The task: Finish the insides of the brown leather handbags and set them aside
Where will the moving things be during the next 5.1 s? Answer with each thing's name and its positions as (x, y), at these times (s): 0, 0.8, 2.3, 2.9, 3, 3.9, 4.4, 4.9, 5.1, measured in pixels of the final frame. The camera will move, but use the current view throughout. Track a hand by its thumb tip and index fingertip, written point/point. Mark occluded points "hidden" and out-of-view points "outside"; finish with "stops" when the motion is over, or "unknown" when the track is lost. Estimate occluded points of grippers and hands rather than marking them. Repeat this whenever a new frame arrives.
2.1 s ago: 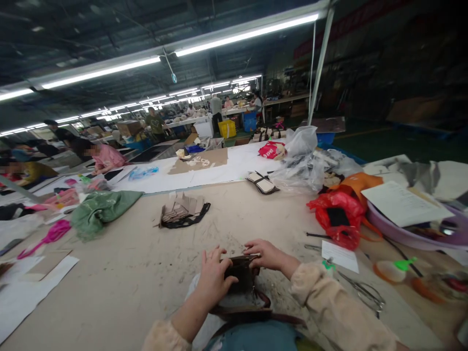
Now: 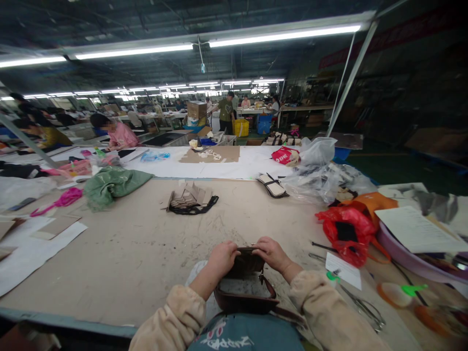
left hand: (238, 253)/(235, 256) (238, 250)/(234, 254) (237, 248)/(235, 251) (234, 246)/(233, 250) (234, 244)/(233, 248) (230, 246)/(228, 246) (228, 242)/(227, 242) (229, 238)/(226, 241) (229, 238)/(227, 241)
right hand: (254, 251)/(252, 250) (254, 250)/(254, 254) (252, 250)/(257, 257) (251, 246)/(256, 252) (251, 245)/(256, 251) (241, 240)/(245, 244) stops

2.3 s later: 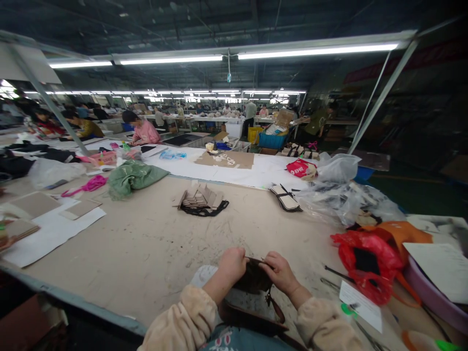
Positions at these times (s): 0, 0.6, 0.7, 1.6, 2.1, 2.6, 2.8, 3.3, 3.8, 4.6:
brown leather handbag: (253, 294) (250, 293) (250, 293) (246, 289) (249, 287) (250, 289) (250, 288) (248, 292) (239, 284) (243, 282)
left hand: (246, 259)/(243, 261) (243, 256)/(241, 259) (243, 254)/(241, 257) (239, 255)/(237, 255) (238, 251)/(236, 251) (238, 246)/(235, 249) (238, 247)/(235, 249) (236, 251)/(234, 252) unknown
right hand: (261, 263)/(267, 272) (261, 259)/(266, 267) (260, 258)/(266, 265) (250, 251)/(253, 256) (252, 252)/(256, 257) (252, 252)/(256, 257) (253, 251)/(256, 257) (243, 255)/(246, 255) (245, 253)/(249, 256) (248, 252)/(253, 257)

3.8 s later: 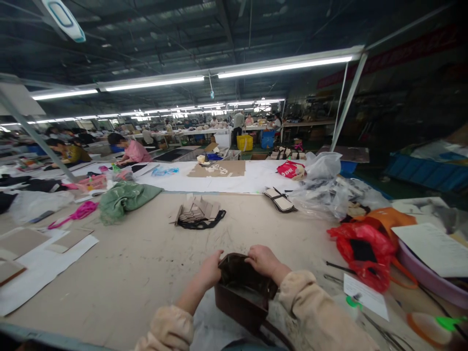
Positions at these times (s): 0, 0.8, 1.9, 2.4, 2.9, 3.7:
right hand: (247, 259)/(251, 262) (250, 259)/(255, 263) (242, 255)/(247, 258) (241, 254)/(246, 259) (241, 255)/(245, 260) (238, 253)/(244, 258)

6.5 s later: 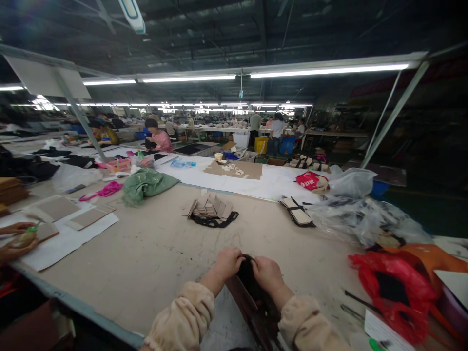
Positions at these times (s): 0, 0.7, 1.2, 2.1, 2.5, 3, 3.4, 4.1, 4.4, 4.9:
brown leather handbag: (252, 302) (252, 301) (250, 300) (242, 297) (241, 293) (241, 307) (246, 307) stops
right hand: (254, 261)/(255, 268) (252, 264)/(253, 263) (247, 257)/(245, 253) (247, 257)/(248, 261) (250, 255)/(249, 259) (251, 261)/(251, 265) stops

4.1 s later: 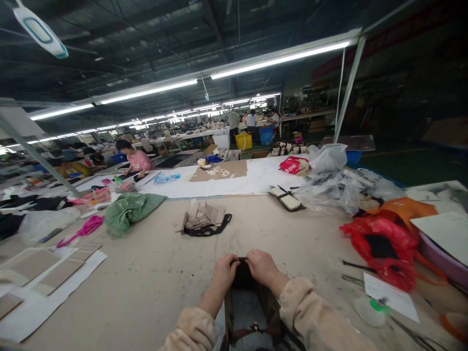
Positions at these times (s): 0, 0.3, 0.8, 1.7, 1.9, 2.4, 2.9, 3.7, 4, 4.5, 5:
left hand: (236, 262)/(239, 262) (237, 262)/(238, 262) (238, 260)/(238, 261) (240, 258)/(241, 259) (240, 259)/(240, 260) (240, 258)/(241, 260) (239, 258)/(240, 260) (242, 259)/(242, 255) (241, 257)/(243, 258) (238, 265)/(237, 253) (235, 261)/(239, 258)

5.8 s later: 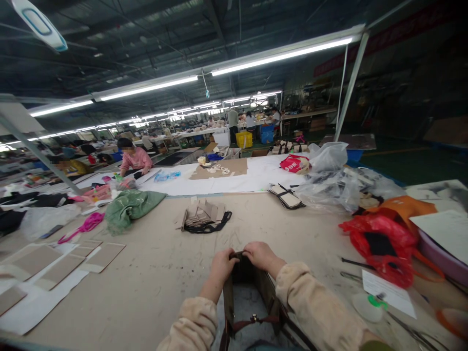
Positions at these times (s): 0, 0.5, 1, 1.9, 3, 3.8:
brown leather handbag: (252, 300) (253, 300) (251, 300) (257, 301) (255, 300) (241, 300)
left hand: (236, 261)/(235, 257) (236, 255)/(236, 259) (237, 261)/(236, 253) (238, 254)/(238, 261) (236, 255)/(238, 256) (223, 255)/(224, 259)

